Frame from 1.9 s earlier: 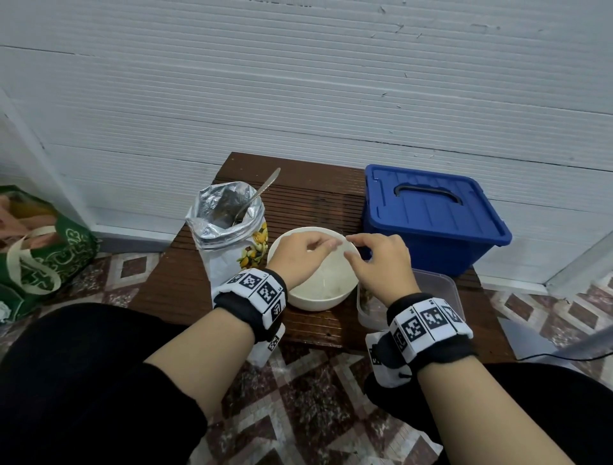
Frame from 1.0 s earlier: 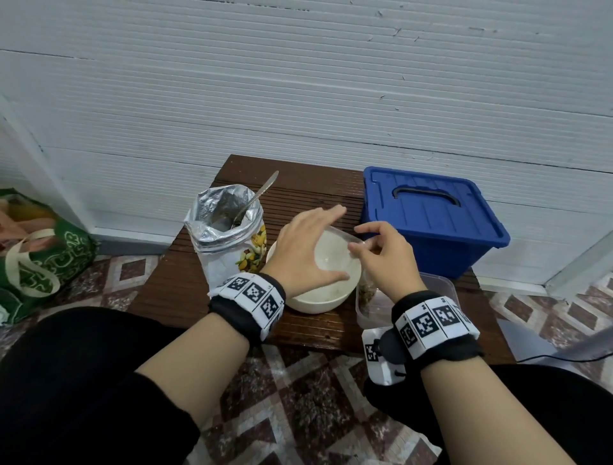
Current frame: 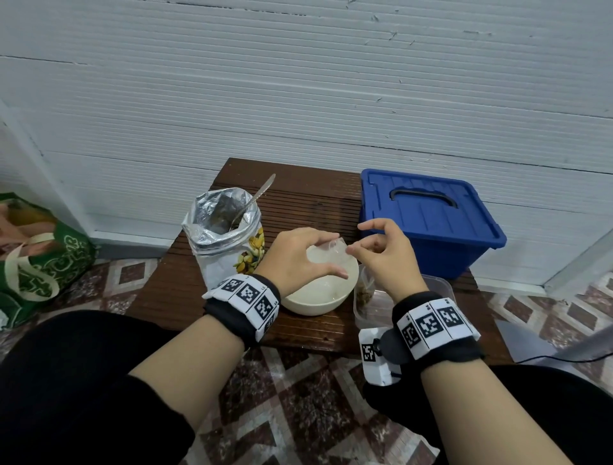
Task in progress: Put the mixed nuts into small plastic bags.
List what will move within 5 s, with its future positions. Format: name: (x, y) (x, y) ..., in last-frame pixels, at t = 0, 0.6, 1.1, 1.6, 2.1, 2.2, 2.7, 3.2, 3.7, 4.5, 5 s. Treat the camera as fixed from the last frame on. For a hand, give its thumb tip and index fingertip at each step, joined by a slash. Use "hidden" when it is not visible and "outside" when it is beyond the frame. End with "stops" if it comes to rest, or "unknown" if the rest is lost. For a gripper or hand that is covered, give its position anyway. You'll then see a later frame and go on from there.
metal spoon: (251, 203) (246, 199) (242, 196) (238, 206) (257, 202) (260, 199) (269, 174) (236, 166) (256, 152) (246, 205) (262, 199)
small clear plastic bag: (330, 249) (269, 184) (195, 179) (194, 189) (184, 185) (183, 188) (183, 198) (199, 197) (182, 187) (187, 190) (184, 192)
left hand: (348, 278)/(339, 240) (297, 201)/(282, 168) (218, 190)/(209, 174) (220, 199)/(214, 187) (209, 192)/(202, 178) (208, 196)/(202, 186) (211, 213)/(200, 186) (227, 208)/(218, 190) (205, 193)/(200, 187) (212, 193)/(209, 189) (211, 200)/(202, 188)
right hand: (346, 248)/(357, 228) (313, 188)/(307, 196) (259, 166)/(252, 181) (239, 178)/(240, 194) (273, 167)/(264, 187) (278, 163)/(267, 183) (305, 131)/(288, 148) (260, 120)/(246, 138) (294, 111)/(278, 125) (251, 170)/(250, 190) (288, 157)/(276, 174)

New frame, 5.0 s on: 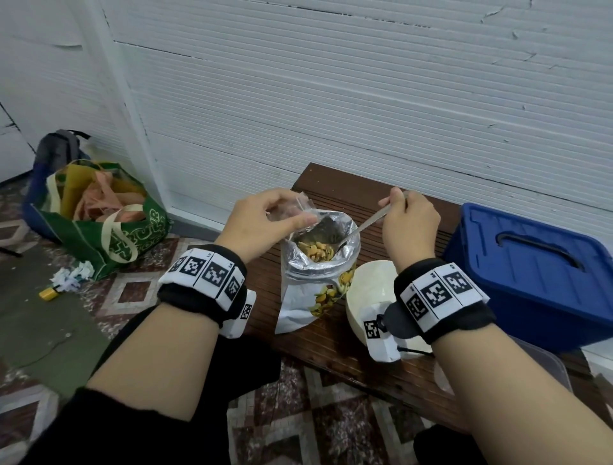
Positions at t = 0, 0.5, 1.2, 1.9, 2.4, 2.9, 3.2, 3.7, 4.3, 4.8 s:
metal spoon: (362, 226) (382, 199) (373, 169) (338, 225) (352, 234) (368, 221) (379, 207) (385, 197) (359, 200) (386, 176)
small clear plastic bag: (291, 207) (295, 216) (294, 204) (296, 208) (297, 209) (291, 206) (293, 210) (294, 218) (306, 220) (299, 208)
left hand: (317, 221)/(308, 206) (322, 234)/(312, 210) (322, 215)/(309, 206) (320, 215)/(310, 215) (319, 213)/(310, 217) (316, 211)/(306, 213) (317, 218)/(306, 216) (321, 230)/(310, 213) (334, 239)/(323, 211) (323, 219)/(315, 203)
right hand: (402, 188)/(382, 202) (444, 155)/(419, 169) (429, 130)/(407, 142) (342, 205)/(339, 220) (377, 198)/(360, 217) (418, 179)/(396, 194) (435, 163)/(411, 178) (447, 158)/(423, 170) (409, 154)/(387, 170) (445, 138)/(421, 150)

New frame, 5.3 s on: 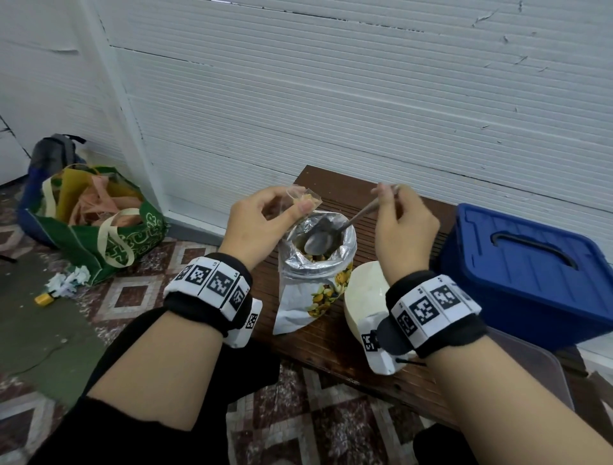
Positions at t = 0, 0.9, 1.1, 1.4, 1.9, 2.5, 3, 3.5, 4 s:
metal spoon: (354, 219) (346, 230) stops
small clear plastic bag: (297, 201) (424, 239) (444, 273) (467, 318) (461, 319) (466, 357) (464, 357) (463, 358) (476, 370)
small clear plastic bag: hidden hidden hidden hidden hidden hidden hidden (423, 316) (450, 296)
left hand: (314, 204)/(310, 196) (434, 245)/(429, 218) (456, 287)/(452, 255) (461, 345)/(467, 286) (459, 341)/(457, 308) (398, 295)/(406, 288) (401, 331)/(404, 305) (430, 308)/(428, 309) (445, 281)/(441, 287)
right hand: (385, 186)/(372, 197) (463, 217)/(442, 244) (466, 257)/(469, 283) (483, 282)/(478, 304) (471, 310)/(478, 317) (479, 346)/(481, 361) (450, 343)/(459, 365) (462, 329)/(470, 338) (451, 321)/(450, 322)

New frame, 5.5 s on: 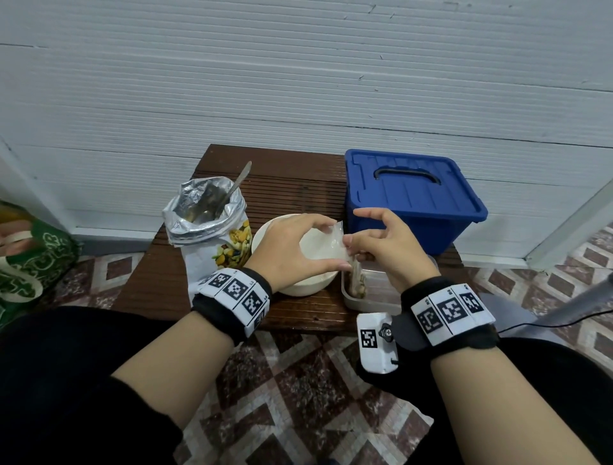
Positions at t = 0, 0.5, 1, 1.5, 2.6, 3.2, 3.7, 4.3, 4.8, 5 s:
metal spoon: (231, 191) (231, 191) (231, 191) (231, 189) (245, 187) (256, 155) (234, 157) (242, 126) (219, 197) (233, 190)
small clear plastic bag: (331, 244) (324, 241) (307, 217) (178, 161) (163, 175) (164, 186) (182, 186) (162, 178) stops
left hand: (349, 269)/(336, 228) (344, 257)/(327, 240) (327, 232)/(317, 205) (203, 165)/(185, 161) (188, 178)/(178, 178) (189, 193)/(179, 179) (208, 196)/(197, 181) (186, 174)/(182, 180) (185, 179)/(186, 187) (186, 179)/(185, 185)
right hand: (341, 243)/(353, 215) (341, 238)/(349, 220) (342, 199)/(341, 195) (230, 168)/(243, 175) (267, 149)/(253, 163) (287, 115)/(270, 126) (262, 115)/(245, 127) (269, 83)/(252, 96) (216, 187)/(215, 193) (240, 164)/(234, 179)

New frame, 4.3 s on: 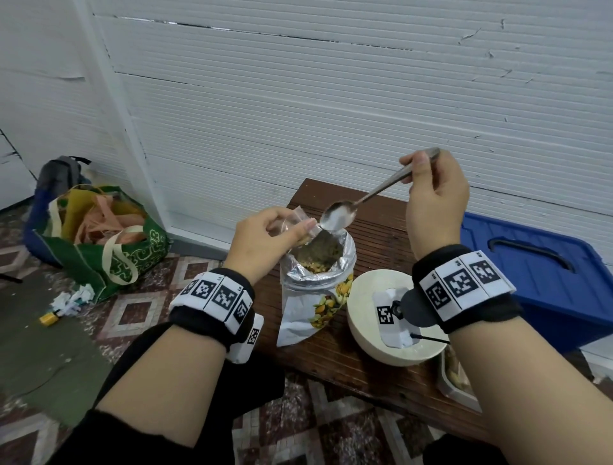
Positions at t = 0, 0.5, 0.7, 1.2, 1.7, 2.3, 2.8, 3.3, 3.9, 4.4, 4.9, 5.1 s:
metal spoon: (379, 189) (331, 247) (346, 242) (369, 230) (370, 208) (349, 202) (347, 226) (339, 244) (360, 236) (379, 216) (349, 202) (348, 199)
small clear plastic bag: (291, 223) (292, 227) (294, 227) (288, 227) (294, 234) (302, 235) (293, 230) (294, 232) (295, 232) (292, 233) (302, 230) (305, 231)
left hand: (317, 225)/(305, 226) (314, 229)/(306, 233) (316, 230)/(308, 231) (311, 231)/(302, 228) (322, 246)/(308, 230) (321, 248)/(310, 225) (313, 241)/(306, 227) (314, 242)/(305, 225) (313, 241)/(305, 226) (310, 245)/(301, 226) (325, 245)/(315, 220) (331, 246)/(319, 220)
right hand: (421, 155)/(401, 164) (335, 238)/(330, 243) (362, 221)/(351, 233) (405, 199)/(387, 208) (411, 175)/(390, 185) (386, 169)/(367, 177) (363, 196)/(351, 205) (347, 220)/(339, 234) (391, 206)/(372, 216) (426, 184)/(405, 192) (393, 161)/(372, 173) (389, 158)/(371, 169)

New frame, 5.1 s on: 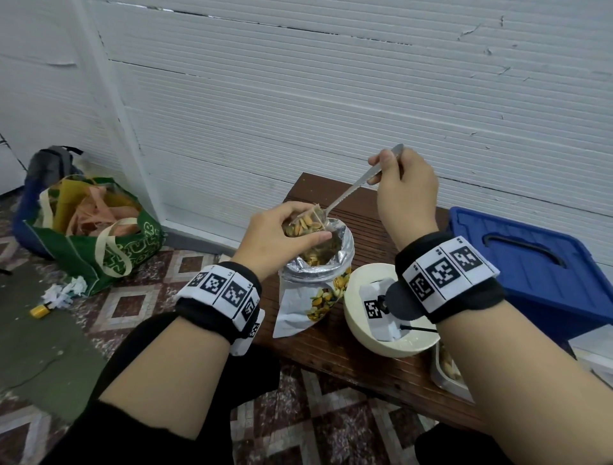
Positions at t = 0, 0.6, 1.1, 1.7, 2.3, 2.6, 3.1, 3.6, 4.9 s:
metal spoon: (348, 192) (352, 194) (393, 178) (345, 232) stops
small clear plastic bag: (304, 223) (311, 228) (296, 211) (311, 200) (421, 265) (433, 309) (414, 320) (507, 316) (473, 344)
left hand: (330, 238)/(318, 213) (335, 241)/(326, 216) (315, 221)/(306, 209) (330, 208)/(323, 188) (430, 279)/(427, 246) (439, 331)/(436, 282) (420, 321)/(419, 296) (405, 315)/(401, 289) (430, 322)/(436, 313)
right hand: (389, 151)/(371, 162) (388, 157)/(371, 166) (448, 148)/(426, 153) (362, 211)/(357, 223) (462, 244)/(446, 270) (447, 283)/(446, 302) (419, 291)/(430, 303) (517, 293)/(516, 310) (487, 304)/(485, 312)

